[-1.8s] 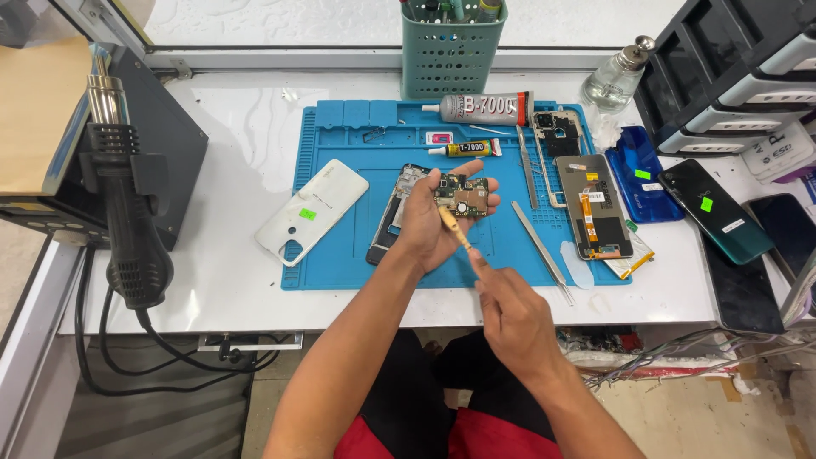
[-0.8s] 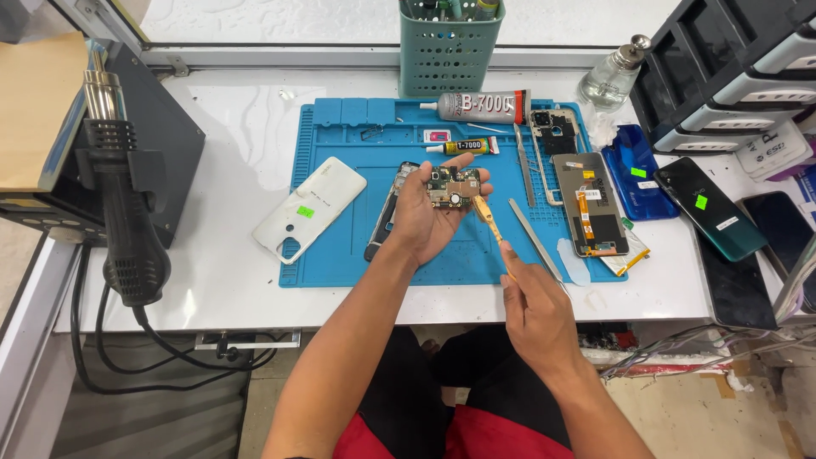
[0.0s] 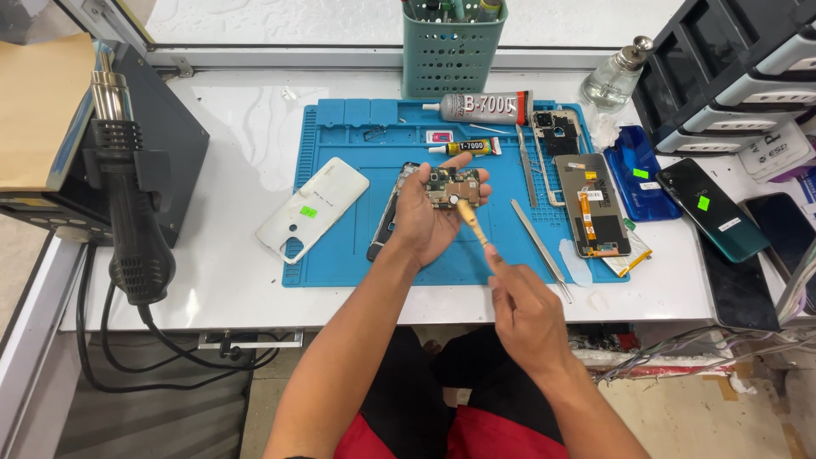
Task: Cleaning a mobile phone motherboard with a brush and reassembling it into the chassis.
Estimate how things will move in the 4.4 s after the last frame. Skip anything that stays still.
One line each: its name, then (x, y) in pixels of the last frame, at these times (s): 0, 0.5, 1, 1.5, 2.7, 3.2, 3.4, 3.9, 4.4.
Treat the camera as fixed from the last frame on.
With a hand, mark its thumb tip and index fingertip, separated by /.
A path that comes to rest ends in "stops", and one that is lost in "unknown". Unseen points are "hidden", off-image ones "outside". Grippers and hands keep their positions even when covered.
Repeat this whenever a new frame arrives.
phone motherboard: (454, 187) (454, 192) (456, 192) (456, 195) (461, 179) (481, 203) (482, 206) (486, 210) (475, 207)
yellow cleaning toothbrush: (492, 256) (515, 254) (480, 262) (486, 253) (583, 250) (567, 238) (563, 235) (562, 229) (569, 239)
left hand: (426, 169)/(470, 158) (427, 168)/(469, 158) (428, 169)/(472, 162) (430, 172)/(474, 164) (452, 168)/(466, 150) (507, 231)/(486, 158) (509, 232)/(483, 156) (514, 236)/(484, 158) (451, 174)/(492, 164)
right hand: (494, 281)/(483, 254) (515, 275)/(508, 247) (483, 286)/(472, 259) (493, 276)/(479, 255) (579, 268)/(583, 238) (567, 248)/(567, 233) (565, 247)/(567, 233) (552, 237)/(544, 224) (511, 238)/(499, 227)

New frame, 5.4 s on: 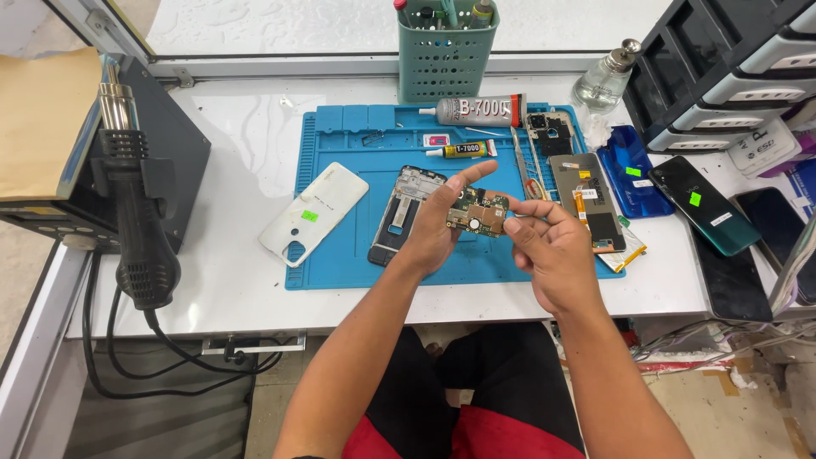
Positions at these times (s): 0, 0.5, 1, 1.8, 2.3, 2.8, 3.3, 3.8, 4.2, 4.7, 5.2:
phone motherboard: (479, 212) (499, 208) (497, 213) (516, 211) (528, 203) (495, 165) (466, 185) (460, 187) (459, 186) (463, 192) (464, 191)
open black phone chassis: (404, 217) (404, 217) (417, 216) (430, 205) (440, 215) (437, 222) (435, 225) (439, 229) (441, 231) (444, 234) (448, 233)
left hand: (455, 179)/(490, 162) (440, 162)/(462, 151) (440, 227)/(389, 192) (434, 189)/(448, 167) (457, 196)/(467, 192) (464, 209)/(472, 204) (445, 174)/(474, 201) (439, 172)/(477, 193) (441, 171)/(477, 197) (451, 177)/(471, 195) (447, 181)/(466, 199)
right hand: (509, 221)/(513, 206) (521, 227)/(516, 217) (513, 231)/(516, 226) (524, 234)/(523, 237) (536, 225)/(535, 222) (512, 187)/(510, 182) (493, 196)/(488, 193) (489, 192)/(479, 193) (490, 192)/(482, 188) (491, 198)/(491, 182) (494, 196)/(495, 186)

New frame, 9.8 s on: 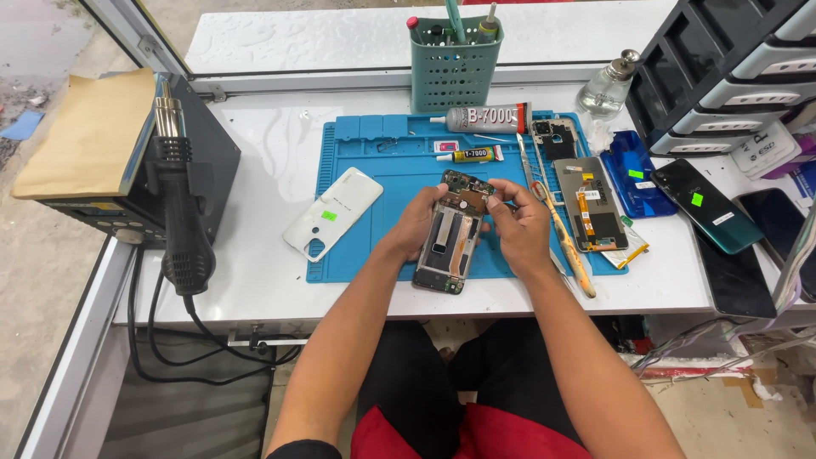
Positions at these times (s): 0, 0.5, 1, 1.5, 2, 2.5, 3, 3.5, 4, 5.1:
phone motherboard: (467, 194) (465, 194) (465, 195) (464, 197) (466, 197) (467, 196) (471, 202) stops
open black phone chassis: (453, 233) (452, 233) (452, 236) (453, 238) (453, 236) (453, 238) (454, 242) (456, 245) stops
left hand: (456, 178)/(483, 206) (455, 185)/(456, 184) (460, 189)/(460, 183) (459, 189)/(456, 184) (454, 189)/(454, 183) (457, 187)/(456, 183) (452, 191)/(467, 211) (461, 194)/(474, 213) (455, 197)/(469, 212) (468, 207)/(477, 211)
right hand: (495, 197)/(492, 183) (493, 198)/(492, 181) (491, 200)/(493, 183) (493, 197)/(491, 182) (491, 197)/(493, 183) (487, 200)/(494, 179) (487, 205)/(490, 195) (491, 200)/(494, 203) (494, 199)/(497, 203) (490, 202)/(490, 205)

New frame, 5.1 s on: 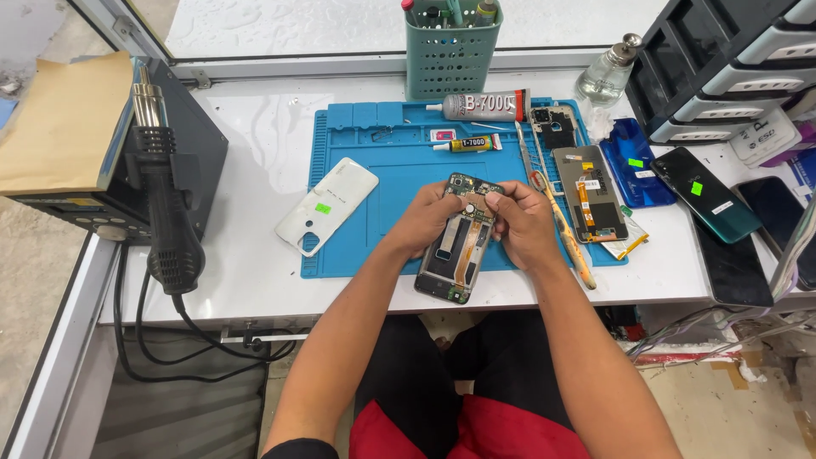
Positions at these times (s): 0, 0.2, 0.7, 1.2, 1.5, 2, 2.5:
phone motherboard: (473, 198) (472, 199) (472, 200) (471, 201) (472, 200) (471, 198) (462, 185)
left hand: (466, 199)/(475, 202) (477, 216)/(478, 205) (482, 219)/(478, 207) (480, 221)/(475, 208) (481, 223)/(477, 208) (478, 212)/(475, 203) (462, 196)/(465, 187)

